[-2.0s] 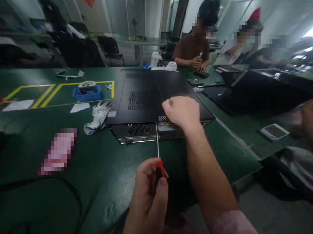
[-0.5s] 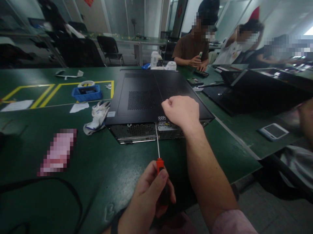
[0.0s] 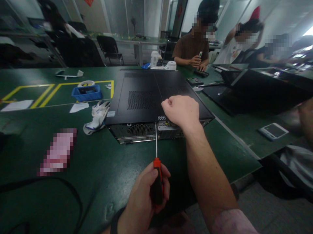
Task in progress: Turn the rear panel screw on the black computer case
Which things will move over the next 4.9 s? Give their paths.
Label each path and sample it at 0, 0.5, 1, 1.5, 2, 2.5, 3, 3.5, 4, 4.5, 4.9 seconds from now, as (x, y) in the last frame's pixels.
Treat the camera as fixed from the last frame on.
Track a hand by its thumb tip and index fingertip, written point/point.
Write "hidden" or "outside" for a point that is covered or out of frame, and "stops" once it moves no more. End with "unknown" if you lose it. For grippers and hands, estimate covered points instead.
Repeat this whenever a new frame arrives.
left hand: (159, 164)/(167, 174) (168, 163)/(167, 173) (168, 165)/(168, 177) (166, 164)/(171, 175) (171, 165)/(170, 178) (166, 166)/(171, 179) (170, 164)/(169, 175) (170, 167)/(172, 177) (169, 164)/(170, 175) (170, 168)/(171, 177) (167, 163)/(170, 177)

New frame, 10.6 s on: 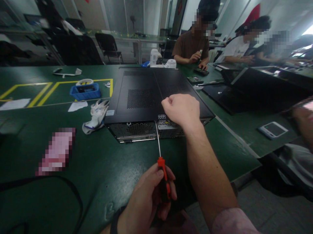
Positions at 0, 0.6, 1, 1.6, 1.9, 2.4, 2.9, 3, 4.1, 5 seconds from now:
left hand: (165, 165)/(173, 178) (171, 167)/(168, 179) (166, 162)/(172, 179) (172, 166)/(170, 177) (167, 161)/(171, 176) (171, 166)/(170, 177) (161, 159)/(169, 175) (159, 160)/(170, 175) (169, 165)/(170, 177) (170, 166)/(171, 177)

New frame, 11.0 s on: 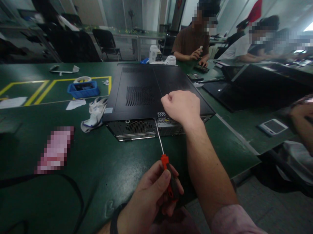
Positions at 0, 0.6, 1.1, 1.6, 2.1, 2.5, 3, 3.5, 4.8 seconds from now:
left hand: (171, 168)/(175, 175) (171, 166)/(170, 176) (169, 164)/(174, 176) (166, 163)/(173, 177) (162, 159)/(171, 175) (172, 165)/(173, 176) (164, 162)/(175, 175) (170, 165)/(172, 176) (167, 165)/(174, 177)

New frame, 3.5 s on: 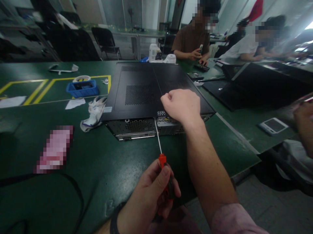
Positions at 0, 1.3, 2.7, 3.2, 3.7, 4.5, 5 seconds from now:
left hand: (170, 164)/(172, 175) (167, 164)/(174, 176) (174, 171)/(176, 175) (178, 175)/(180, 178) (181, 177)/(175, 179) (178, 174)/(177, 179) (174, 170)/(174, 176)

